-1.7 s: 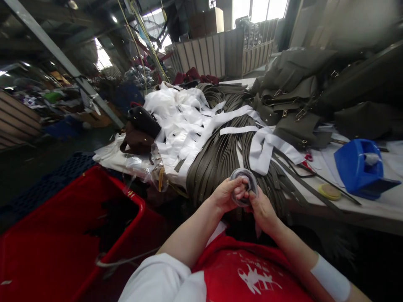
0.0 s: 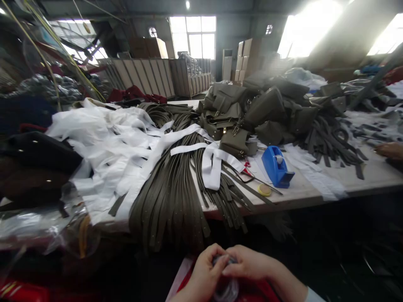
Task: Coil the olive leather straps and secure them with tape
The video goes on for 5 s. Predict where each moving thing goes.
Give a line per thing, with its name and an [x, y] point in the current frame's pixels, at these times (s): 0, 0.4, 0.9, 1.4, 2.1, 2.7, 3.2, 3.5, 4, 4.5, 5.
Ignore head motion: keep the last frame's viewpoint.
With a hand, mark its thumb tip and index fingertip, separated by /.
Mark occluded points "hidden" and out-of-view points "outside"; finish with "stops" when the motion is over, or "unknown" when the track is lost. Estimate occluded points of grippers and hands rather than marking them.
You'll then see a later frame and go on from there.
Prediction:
coiled olive strap in translucent white sleeve: [225, 279] [225, 269] [223, 263] [221, 257] [216, 280] [216, 285] [214, 286] [210, 287] [212, 283] [214, 288] [217, 293]
small white paper strip: hidden hidden hidden hidden [222, 265] [218, 275] [215, 284] [219, 281] [225, 277] [217, 274] [216, 263]
left hand: [228, 257]/[226, 265] [225, 246]/[224, 256] unknown
right hand: [222, 277]/[224, 277] [232, 225]/[233, 232] [254, 167]/[257, 165] [263, 159]/[262, 161] [226, 253]/[224, 267] [218, 271]/[224, 278] [220, 271]/[227, 280] [210, 291]/[218, 300] [221, 281]/[230, 280] [219, 271]/[225, 271] [213, 236]/[217, 259]

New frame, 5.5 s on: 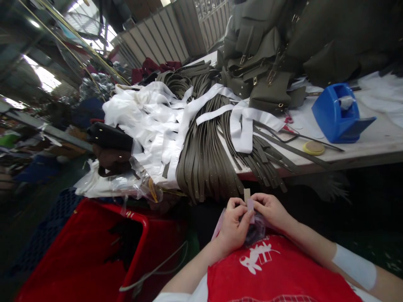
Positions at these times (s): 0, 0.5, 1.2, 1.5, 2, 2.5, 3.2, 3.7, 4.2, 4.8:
coiled olive strap in translucent white sleeve: [254, 228] [255, 230] [255, 231] [254, 230] [246, 222] [253, 227] [248, 214] [253, 209] [259, 204] [247, 193]
small white paper strip: [250, 208] [254, 204] [256, 218] [254, 217] [244, 207] [253, 217] [245, 206] [249, 203] [252, 200] [243, 187]
left hand: [250, 210]/[253, 218] [257, 213]/[248, 212] [259, 223]/[249, 212] [258, 223]/[248, 211] [250, 213]/[242, 203] [249, 214]/[249, 212] [246, 200]/[246, 205] unknown
right hand: [248, 201]/[250, 208] [253, 208]/[256, 215] [252, 217]/[255, 218] [252, 214]/[254, 216] [254, 214]/[247, 216] [256, 215]/[247, 215] [315, 167]/[311, 151] [356, 109]/[355, 116] [362, 126]/[358, 134] [252, 192]/[256, 199]

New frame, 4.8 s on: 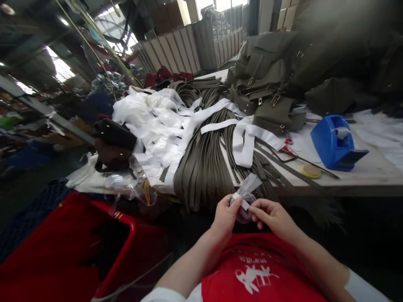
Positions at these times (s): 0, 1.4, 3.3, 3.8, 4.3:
coiled olive strap in translucent white sleeve: [244, 208] [238, 203] outside hidden hidden
small white paper strip: [241, 201] [245, 210] hidden hidden hidden
left hand: [243, 197]/[242, 201] [245, 218]/[244, 202] unknown
right hand: [249, 208]/[253, 216] [251, 221]/[246, 212] outside/[396, 150] [285, 189]/[283, 191] [261, 216]/[261, 221]

